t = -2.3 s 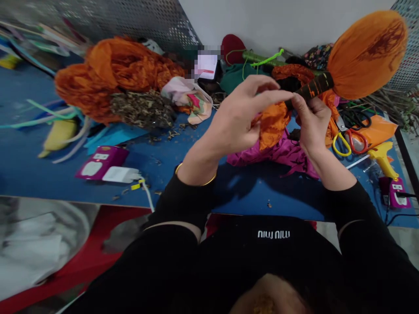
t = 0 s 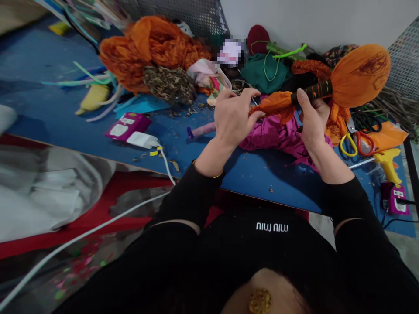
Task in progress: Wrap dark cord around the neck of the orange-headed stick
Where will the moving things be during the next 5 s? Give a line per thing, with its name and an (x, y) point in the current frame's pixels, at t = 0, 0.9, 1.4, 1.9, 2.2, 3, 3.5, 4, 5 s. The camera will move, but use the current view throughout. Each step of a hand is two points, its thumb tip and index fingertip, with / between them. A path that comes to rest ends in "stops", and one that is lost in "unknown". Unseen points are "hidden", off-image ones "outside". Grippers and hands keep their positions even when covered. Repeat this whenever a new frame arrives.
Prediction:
long stick with orange cloth head: (289, 99) (292, 96) (314, 84) (314, 55) (315, 56) (320, 61) (315, 57) (315, 55) (320, 74)
dark cord: (306, 94) (325, 85) (339, 79) (347, 69) (334, 83) (321, 99) (303, 107) (309, 102) (326, 87)
left hand: (266, 113)/(257, 95) (273, 99)/(277, 98) (281, 103)/(297, 81) (291, 97)/(304, 71) (296, 95)/(307, 72) (305, 97)/(310, 85) (302, 82)/(299, 89) (296, 73)/(304, 84) (300, 88)/(303, 92)

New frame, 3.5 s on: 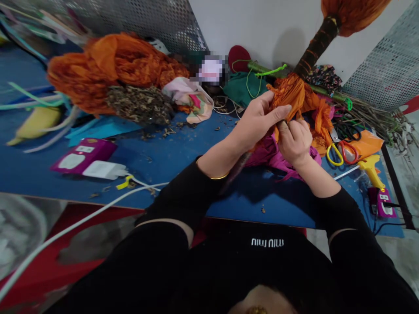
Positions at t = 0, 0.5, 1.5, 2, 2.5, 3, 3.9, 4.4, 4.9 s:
long stick with orange cloth head: (297, 78) (296, 77) (303, 93) (307, 101) (299, 88) (309, 99) (307, 101) (306, 102) (299, 103)
dark cord: (289, 122) (295, 117) (309, 105) (314, 103) (308, 91) (317, 94) (315, 96) (313, 96) (307, 98)
left hand: (286, 102)/(284, 108) (280, 94)/(288, 102) (285, 107)/(288, 110) (295, 116)/(285, 115) (290, 104)/(279, 110) (297, 116)/(289, 120) (293, 101)/(288, 119) (280, 89)/(278, 91) (309, 108)/(291, 105)

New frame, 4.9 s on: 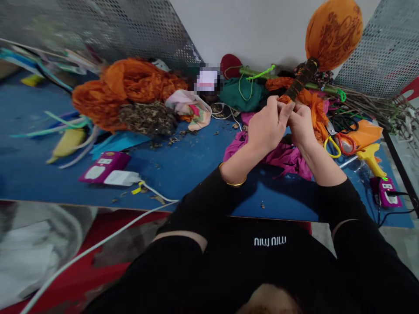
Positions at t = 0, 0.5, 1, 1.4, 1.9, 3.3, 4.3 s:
long stick with orange cloth head: (287, 99) (283, 98) (273, 87) (276, 90) (268, 101) (276, 104) (272, 114)
dark cord: (293, 92) (290, 92) (284, 95) (286, 101) (279, 96) (286, 104) (284, 109)
left hand: (296, 101)/(281, 102) (281, 107)/(280, 112) (270, 93)/(264, 113) (272, 100)/(270, 111) (257, 113)/(257, 105) (266, 114)/(272, 102) (264, 121)/(271, 110)
right hand: (275, 94)/(277, 110) (277, 90)/(278, 109) (280, 91)/(275, 102) (264, 103)/(277, 112) (275, 93)/(273, 110) (276, 96)/(283, 109) (270, 105)/(272, 117)

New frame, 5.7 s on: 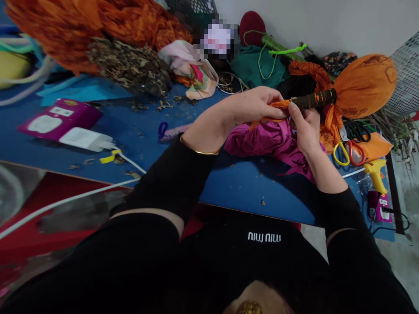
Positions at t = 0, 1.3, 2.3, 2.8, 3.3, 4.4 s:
long stick with orange cloth head: (287, 106) (300, 107) (289, 88) (298, 99) (305, 116) (305, 114)
dark cord: (301, 104) (312, 110) (313, 84) (318, 103) (321, 115) (320, 112)
right hand: (287, 98)/(283, 113) (300, 112)/(294, 117) (320, 95)/(324, 97) (324, 91)/(323, 119) (322, 96)/(318, 99) (312, 97)/(306, 110)

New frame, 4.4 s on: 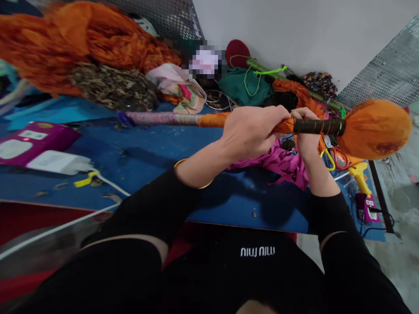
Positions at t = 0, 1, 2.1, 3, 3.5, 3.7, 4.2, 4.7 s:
long stick with orange cloth head: (289, 126) (273, 106) (277, 131) (280, 131) (266, 115) (265, 120) (270, 106) (270, 102)
dark cord: (302, 123) (275, 126) (290, 120) (289, 115) (329, 116) (345, 111) (285, 112) (284, 120)
left hand: (277, 129)/(284, 120) (268, 113)/(276, 102) (273, 137)/(273, 133) (273, 135)/(281, 124) (259, 119)/(266, 109) (258, 126)/(266, 118) (268, 118)/(275, 106) (271, 115)/(273, 110)
right hand: (292, 110)/(289, 122) (269, 133)/(272, 150) (292, 111)/(281, 119) (280, 107)/(281, 116) (334, 95)/(328, 111) (353, 93)/(347, 108) (280, 121)/(276, 110) (284, 129)/(281, 138)

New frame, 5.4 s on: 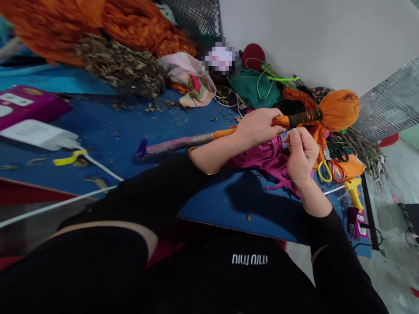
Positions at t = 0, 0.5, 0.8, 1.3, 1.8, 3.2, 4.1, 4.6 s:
long stick with orange cloth head: (284, 121) (281, 129) (280, 133) (280, 134) (283, 139) (284, 143) (278, 122) (281, 113)
dark cord: (293, 127) (297, 134) (294, 133) (302, 128) (299, 130) (296, 134) (344, 131) hidden
left hand: (278, 128)/(281, 121) (277, 134)/(276, 132) (277, 140)/(273, 140) (276, 139)/(275, 136) (273, 136)/(278, 136) (278, 139)/(287, 140) (269, 123)/(277, 120) (275, 123)/(283, 112)
right hand: (293, 129)/(282, 144) (303, 125)/(294, 133) (298, 124)/(287, 134) (307, 110)/(297, 118) (300, 112)/(294, 120) (293, 115)/(289, 124) (353, 118)/(349, 131) unknown

